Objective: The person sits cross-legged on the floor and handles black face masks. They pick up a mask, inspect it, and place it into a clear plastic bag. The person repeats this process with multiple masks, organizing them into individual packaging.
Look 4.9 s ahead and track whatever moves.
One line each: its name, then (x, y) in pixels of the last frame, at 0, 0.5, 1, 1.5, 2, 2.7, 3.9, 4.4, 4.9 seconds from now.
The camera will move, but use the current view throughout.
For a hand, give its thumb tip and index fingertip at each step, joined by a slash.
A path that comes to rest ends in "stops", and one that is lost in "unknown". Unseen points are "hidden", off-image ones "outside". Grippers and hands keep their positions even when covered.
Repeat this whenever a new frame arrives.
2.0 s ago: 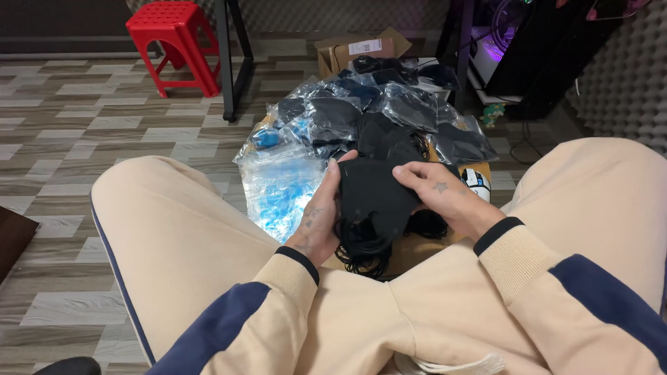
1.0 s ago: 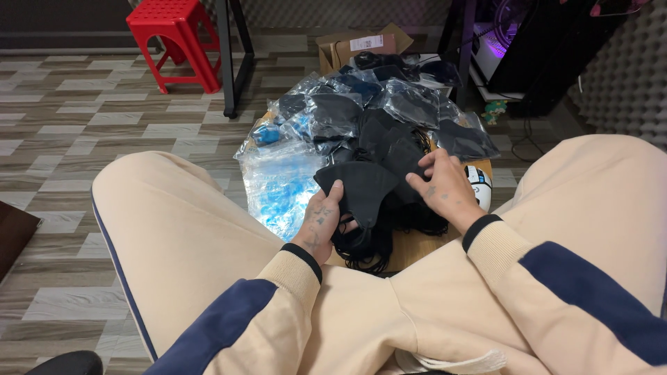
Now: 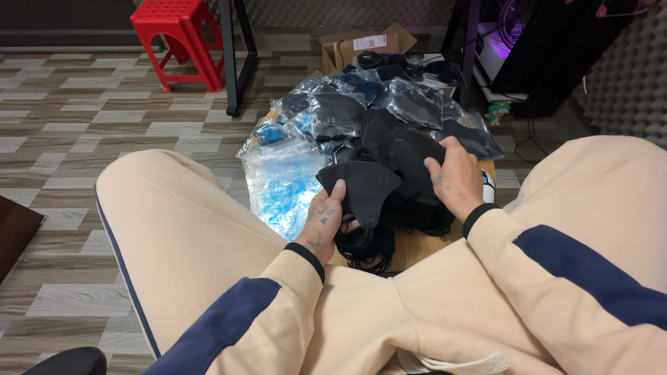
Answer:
black face mask: (417, 159) (433, 154) (374, 189) (377, 190) hidden hidden hidden hidden hidden
black face mask: hidden hidden hidden hidden hidden (410, 155) (421, 158) (373, 190) (376, 191)
left hand: (344, 180)/(340, 188) (335, 174)/(329, 183) (354, 163)/(350, 172) (361, 154)/(364, 173) (340, 152)/(361, 145) (347, 175)/(338, 188) (334, 170)/(326, 183) (346, 159)/(342, 172) (348, 151)/(361, 173)
right hand: (428, 159)/(440, 149) (465, 131)/(462, 124) (387, 171)/(383, 163) (392, 173)/(396, 163) (396, 164)/(390, 175) (406, 164)/(409, 170) (449, 146)/(448, 140) (393, 171)/(384, 172) (399, 174)/(402, 165)

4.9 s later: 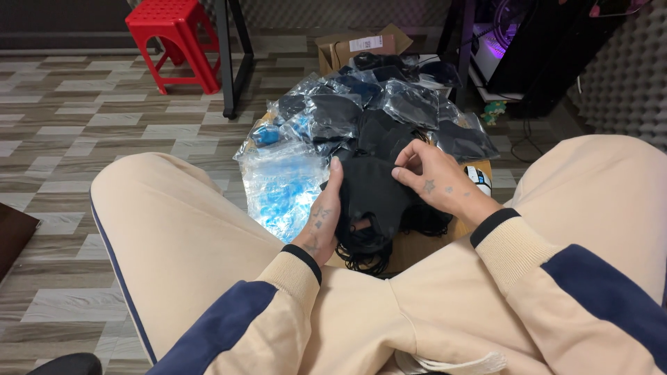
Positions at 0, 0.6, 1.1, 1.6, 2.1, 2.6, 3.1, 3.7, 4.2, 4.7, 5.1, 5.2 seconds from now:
stack of black face masks: (369, 198) (371, 194) (372, 195) (361, 190) (360, 191) (356, 189) (353, 194) (371, 200) (373, 195) (376, 196) (359, 190) (359, 190)
black face mask: hidden hidden hidden hidden (411, 165) (416, 162) (374, 200) (376, 193) hidden hidden hidden hidden
left hand: (344, 153)/(358, 174) (336, 154)/(359, 147) (338, 154)/(364, 163) (340, 173)/(333, 181) (339, 173)/(331, 181) (334, 173)/(324, 183) (340, 167)/(335, 174) (356, 154)/(358, 173) (340, 152)/(366, 147) (365, 169)/(368, 177) (341, 174)/(336, 182) (341, 174)/(336, 182)
right hand: (396, 175)/(399, 166) (395, 168)/(387, 180) (391, 164)/(387, 177) (409, 184)/(417, 173) (411, 188)/(435, 161) (437, 154)/(438, 147) (388, 173)/(378, 170) (384, 174)/(391, 164) (389, 168)/(386, 188) (384, 163)/(386, 180) (408, 187)/(422, 171) (407, 188)/(427, 168)

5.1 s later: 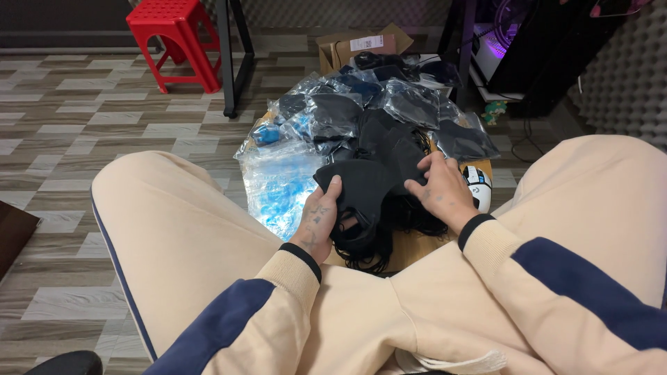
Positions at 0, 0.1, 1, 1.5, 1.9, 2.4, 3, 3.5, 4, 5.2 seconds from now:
stack of black face masks: (360, 189) (360, 189) (358, 189) (346, 183) (363, 192) (373, 194) (375, 195) (391, 178) (423, 164) (414, 167)
black face mask: (407, 158) (407, 158) (414, 159) (401, 177) (371, 186) hidden hidden hidden hidden hidden
clear plastic bag: (280, 184) (280, 184) (280, 184) (280, 184) (280, 184) (280, 184) (280, 184) (280, 184) (280, 184) (298, 151)
left hand: (341, 173)/(336, 181) (341, 173)/(336, 181) (340, 173)/(334, 181) (329, 165)/(323, 174) (354, 164)/(355, 172) (359, 168)/(359, 177) (341, 150)/(366, 149) (369, 178)/(367, 176) (300, 186)/(272, 182) (293, 136)/(288, 133)
right hand: (408, 186)/(422, 170) (407, 187)/(427, 167) (439, 158)/(442, 152) (414, 162)/(406, 154) (394, 170)/(398, 163) (393, 170)/(398, 166) (393, 168)/(390, 184) (392, 167)/(400, 170) (429, 161)/(435, 163) (423, 165)/(427, 162)

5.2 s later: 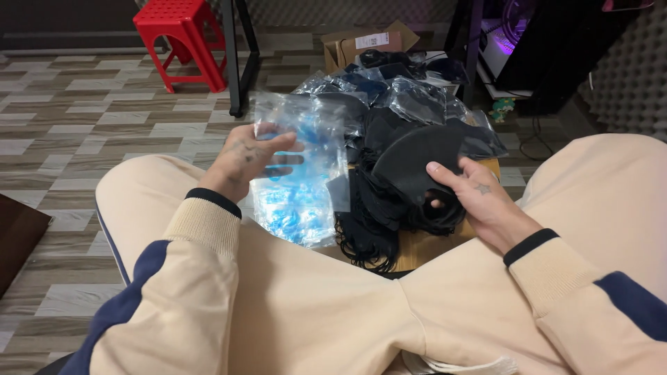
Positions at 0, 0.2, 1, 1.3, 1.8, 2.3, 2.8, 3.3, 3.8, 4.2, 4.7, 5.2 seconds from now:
stack of black face masks: (419, 167) (417, 153) (422, 132) (402, 118) (357, 129) (351, 150) (359, 132) (343, 164) (320, 183) (325, 159) (310, 164) (308, 158)
clear plastic bag: (302, 151) (326, 166) (325, 166) (318, 161) (321, 175) (325, 165) (318, 167) (328, 171) (318, 176) (320, 154) (312, 160) (308, 151)
left hand: (297, 136)/(293, 132) (328, 150)/(325, 153) (326, 157)/(318, 156) (321, 160)/(312, 154) (336, 174)/(327, 159) (336, 172)/(332, 158) (329, 167)/(321, 148) (343, 168)/(334, 155) (337, 166)/(330, 146) (296, 141)/(275, 138) (315, 137)/(299, 132) (289, 132)/(276, 139)
right hand: (428, 165)/(432, 161) (422, 156)/(425, 149) (430, 128)/(433, 123) (405, 119)/(410, 109) (354, 137)/(352, 125) (354, 155)/(343, 140) (359, 138)/(363, 128) (348, 162)/(334, 148) (334, 172)/(326, 169) (342, 158)/(343, 154) (335, 154)/(334, 149) (392, 130)/(387, 130)

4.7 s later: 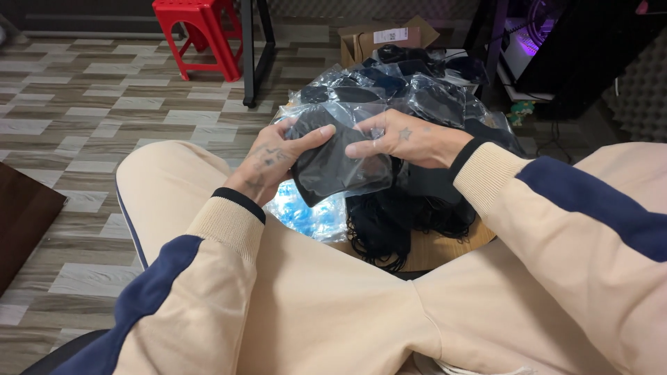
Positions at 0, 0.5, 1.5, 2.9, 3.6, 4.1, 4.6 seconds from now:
stack of black face masks: (329, 156) (328, 150) (281, 64) (466, 144) hidden hidden hidden
clear plastic bag: (336, 152) (331, 143) (278, 57) (466, 142) hidden hidden hidden
left hand: (339, 129)/(320, 123) (311, 122)/(295, 129) (244, 36)/(248, 41) (446, 174)/(431, 162) (388, 169)/(382, 171) (382, 170)/(379, 175) (382, 173)/(378, 178)
right hand: (355, 148)/(354, 143) (415, 126)/(408, 126) (350, 171)/(348, 183) (489, 157)/(495, 158) unknown

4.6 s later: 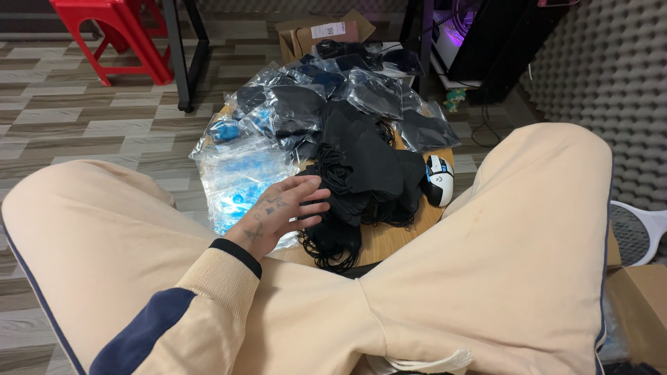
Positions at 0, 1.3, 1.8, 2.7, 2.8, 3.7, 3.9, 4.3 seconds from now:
black face mask: (384, 164) (384, 164) (384, 164) (384, 164) (384, 164) (370, 193) (339, 221) (333, 221)
left hand: (319, 177)/(319, 181) (309, 194)/(309, 196) (311, 200)/(311, 204) (315, 205)/(316, 207) (315, 205)/(316, 207) (324, 163)/(324, 174) (346, 182)/(337, 179) (347, 196)/(346, 200)

